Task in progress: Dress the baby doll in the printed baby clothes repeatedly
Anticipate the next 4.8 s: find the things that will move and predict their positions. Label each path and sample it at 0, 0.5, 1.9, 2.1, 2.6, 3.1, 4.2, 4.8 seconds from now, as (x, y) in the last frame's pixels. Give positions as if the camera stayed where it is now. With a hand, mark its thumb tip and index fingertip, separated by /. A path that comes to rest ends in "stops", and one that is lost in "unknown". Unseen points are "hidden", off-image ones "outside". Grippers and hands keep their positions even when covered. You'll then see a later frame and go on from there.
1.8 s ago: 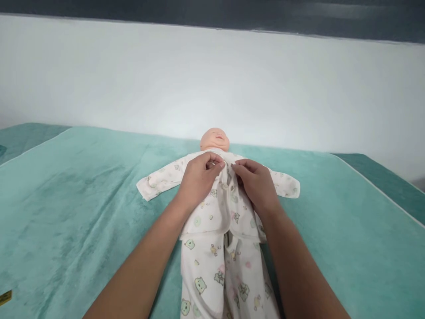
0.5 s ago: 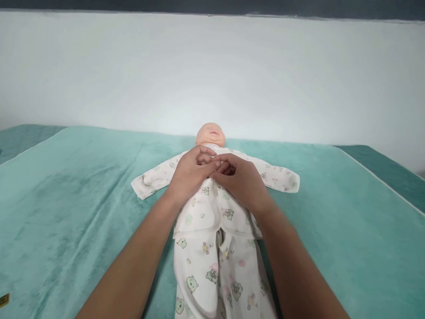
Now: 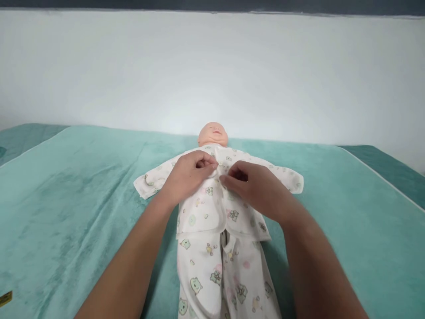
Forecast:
left hand: (217, 166)/(218, 169) (221, 187)/(220, 191) (227, 187)/(224, 185) (226, 187)/(223, 186) (227, 186)/(223, 183) stops
right hand: (224, 179)/(235, 188) (230, 193)/(238, 202) (229, 178)/(233, 191) (229, 178)/(233, 190) (228, 178)/(235, 190) (227, 179)/(236, 190) (227, 190)/(228, 185) (222, 194)/(227, 186)

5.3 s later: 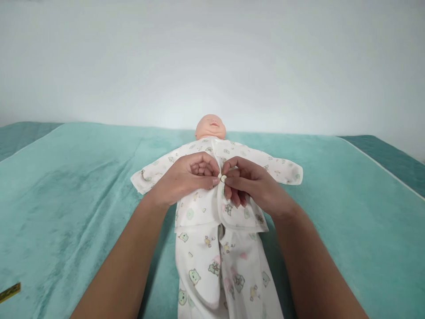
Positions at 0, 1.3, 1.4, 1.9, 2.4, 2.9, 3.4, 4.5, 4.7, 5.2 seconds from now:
left hand: (221, 181)/(217, 176) (211, 163)/(215, 160) (208, 159)/(211, 156) (218, 159)/(217, 154) (215, 167)/(218, 158) (212, 162)/(214, 148) (209, 160)/(216, 146) (207, 159)/(215, 144) (207, 159)/(217, 143) (194, 161)/(199, 149)
right hand: (225, 180)/(224, 177) (226, 172)/(225, 174) (227, 172)/(225, 174) (226, 171)/(223, 172) (225, 171)/(217, 166) (226, 168)/(220, 155) (226, 169)/(219, 156) (216, 156)/(213, 141) (215, 158)/(212, 141) (240, 158)/(235, 150)

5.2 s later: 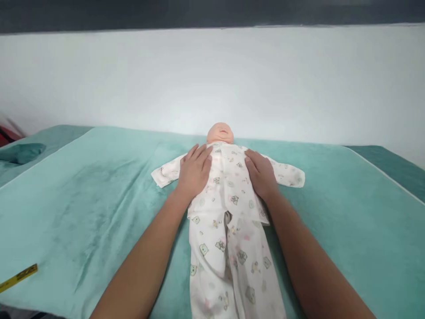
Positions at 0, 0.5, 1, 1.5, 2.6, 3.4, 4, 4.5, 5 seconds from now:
white printed baby shirt: (226, 181) (223, 174) (223, 175) (221, 175) (222, 174) (221, 174) (220, 174) (221, 170) (221, 170)
white printed baby pants: (232, 266) (232, 266) (232, 266) (232, 266) (232, 266) (232, 266) (232, 266) (232, 266) (224, 252)
left hand: (206, 160)/(210, 150) (163, 181)/(150, 170) (146, 179)/(148, 171) (163, 176)/(162, 164) (149, 177)/(146, 165) (149, 176)/(145, 160) (153, 174)/(157, 171) outside/(199, 304) outside
right hand: (246, 160)/(242, 153) (293, 180)/(300, 177) (291, 170)/(292, 168) (282, 171)/(285, 158) (271, 178)/(271, 166) (271, 179)/(271, 166) (262, 225)/(252, 200) outside outside

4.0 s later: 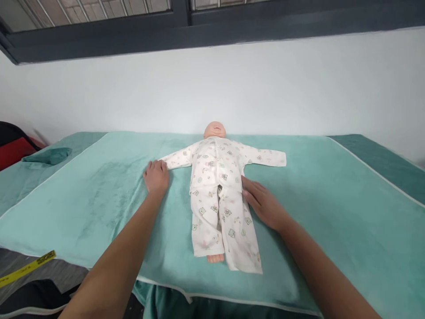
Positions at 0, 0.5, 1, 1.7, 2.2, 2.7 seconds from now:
left hand: (162, 164)/(165, 163) (203, 267)/(199, 242) (199, 264)/(202, 248) (175, 274)/(182, 259) (198, 169)/(197, 164) (197, 159)/(197, 155)
right hand: (244, 194)/(239, 178) (238, 274)/(221, 253) (217, 270)/(212, 278) (235, 286)/(225, 276) (239, 162)/(236, 161) (237, 161)/(240, 155)

